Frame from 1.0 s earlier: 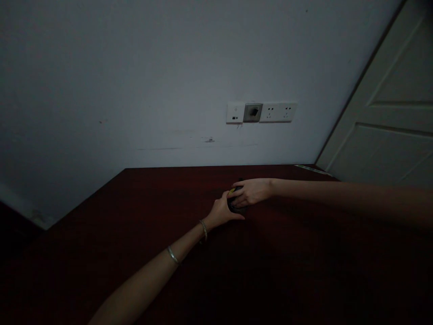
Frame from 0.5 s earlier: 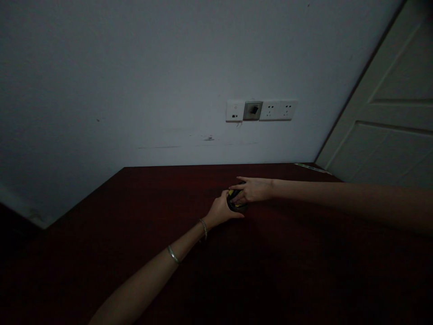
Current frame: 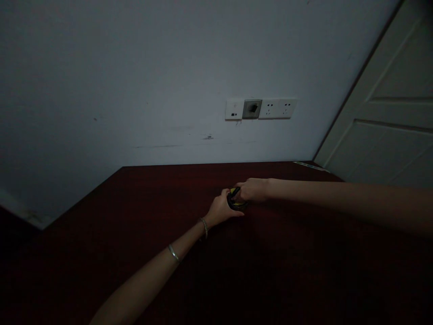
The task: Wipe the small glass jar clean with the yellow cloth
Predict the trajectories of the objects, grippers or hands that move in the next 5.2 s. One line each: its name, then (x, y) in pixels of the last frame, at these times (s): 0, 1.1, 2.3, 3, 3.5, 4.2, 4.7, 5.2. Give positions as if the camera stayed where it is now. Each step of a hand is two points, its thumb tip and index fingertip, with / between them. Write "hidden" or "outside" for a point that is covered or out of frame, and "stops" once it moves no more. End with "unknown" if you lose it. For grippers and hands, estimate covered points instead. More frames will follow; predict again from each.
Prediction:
yellow cloth with black edge: (235, 193) (260, 185) (274, 196) (272, 195) (272, 196) (267, 192) (246, 201) (239, 192)
left hand: (244, 216)/(232, 191) (247, 217)/(232, 191) (240, 215)/(236, 188) (251, 215)/(236, 200) (244, 219)/(239, 188) (249, 218)/(238, 199) (249, 219)/(242, 198) (246, 218)/(237, 198)
right hand: (248, 200)/(242, 204) (270, 187)/(250, 179) (281, 199)/(267, 187) (274, 187)/(266, 186) (274, 188)/(266, 187) (273, 196)/(262, 180) (261, 207)/(241, 206) (255, 210)/(245, 211)

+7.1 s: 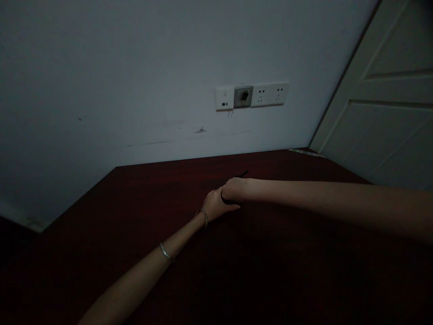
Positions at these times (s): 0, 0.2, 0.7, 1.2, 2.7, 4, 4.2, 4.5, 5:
small glass jar: (230, 200) (230, 198) (232, 196) stops
yellow cloth with black edge: hidden hidden (249, 185) (263, 182) hidden (225, 185) (226, 185) (231, 184) (237, 186)
left hand: (238, 208)/(231, 194) (239, 207)/(230, 194) (240, 208)/(230, 188) (240, 207)/(230, 187) (239, 206)/(227, 183) stops
right hand: (218, 201)/(215, 197) (220, 197)/(219, 194) (259, 180)/(244, 187) (269, 185)/(258, 173) unknown

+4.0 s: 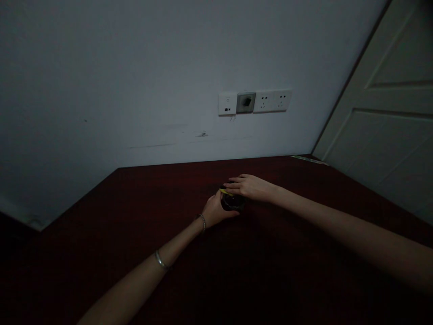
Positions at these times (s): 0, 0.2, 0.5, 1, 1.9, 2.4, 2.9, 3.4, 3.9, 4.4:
yellow cloth with black edge: (225, 191) (226, 192) (231, 191) (237, 193) (244, 202) (228, 192) (231, 192) (241, 195) (241, 200) (236, 209)
right hand: (236, 194)/(224, 193) (238, 194)/(224, 193) (243, 194)/(227, 192) (255, 200)/(236, 190) (262, 210)/(242, 198) (240, 196)/(225, 192) (242, 198)/(227, 193) (254, 205)/(236, 195) (257, 220)/(239, 201) (252, 229)/(233, 211)

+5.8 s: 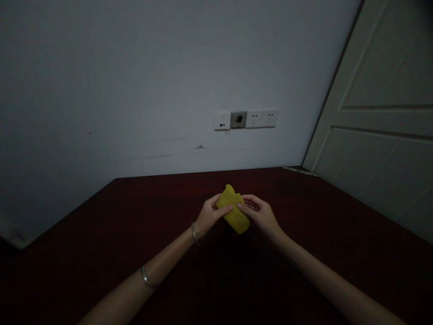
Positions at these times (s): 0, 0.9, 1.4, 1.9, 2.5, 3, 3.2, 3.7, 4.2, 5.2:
yellow cloth with black edge: (233, 209) (202, 183) (226, 196) (225, 200) (225, 202) (224, 203) (223, 205) (225, 210) (222, 216) (226, 202)
left hand: (233, 207)/(231, 196) (205, 187)/(205, 179) (219, 198)/(231, 195) (217, 199)/(231, 199) (217, 202)/(232, 199) (219, 207)/(229, 200) (220, 213)/(226, 203) (224, 223)/(229, 211) (213, 221)/(223, 212) (222, 207)/(229, 202)
right hand: (238, 205)/(238, 200) (233, 224)/(238, 194) (230, 225)/(236, 197) (228, 222)/(233, 201) stops

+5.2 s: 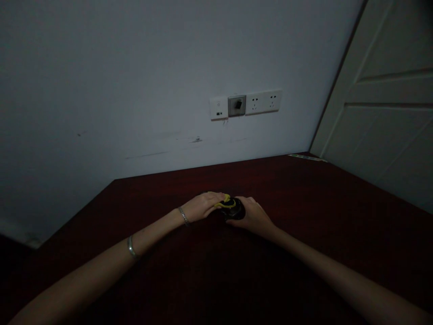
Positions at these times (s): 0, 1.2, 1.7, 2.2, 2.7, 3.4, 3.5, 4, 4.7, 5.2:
small glass jar: (234, 209) (230, 210) (232, 209) (222, 210) (222, 212) (221, 213) (222, 214) (224, 211) (220, 209) (223, 211)
yellow cloth with black edge: (225, 201) (220, 193) (213, 179) (221, 180) (237, 179) (219, 200) (220, 200) (230, 200) (231, 207) (222, 194)
left hand: (221, 208)/(228, 201) (220, 188)/(225, 189) (208, 169)/(213, 169) (215, 170)/(221, 169) (220, 231)/(220, 189) (225, 230)/(223, 199) (226, 230)/(224, 199) (226, 229)/(223, 195) (225, 226)/(223, 195) (227, 227)/(225, 198)
right hand: (229, 222)/(231, 200) (226, 227)/(231, 197) (228, 224)/(236, 189) (225, 192)/(226, 183) (242, 186)/(233, 174) (233, 204)/(215, 204) (235, 204)/(216, 203) (250, 216)/(230, 205) (232, 223)/(223, 210) (245, 213)/(219, 195)

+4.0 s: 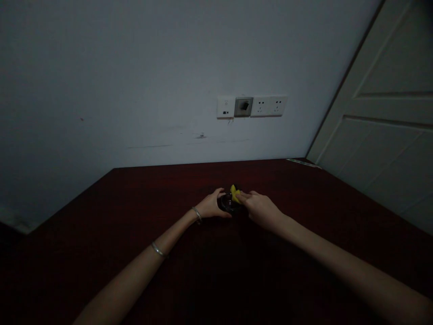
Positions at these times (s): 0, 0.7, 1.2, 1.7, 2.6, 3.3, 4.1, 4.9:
yellow cloth with black edge: (235, 194) (237, 200) (230, 187) (225, 205) (224, 190) (236, 194) (240, 186) (223, 190)
right hand: (253, 209)/(234, 199) (237, 214)/(229, 202) (250, 205)/(227, 187) (240, 216)/(222, 211) (244, 195)/(224, 189) (250, 200)/(230, 191) (251, 200)/(238, 185) (231, 206)/(217, 196)

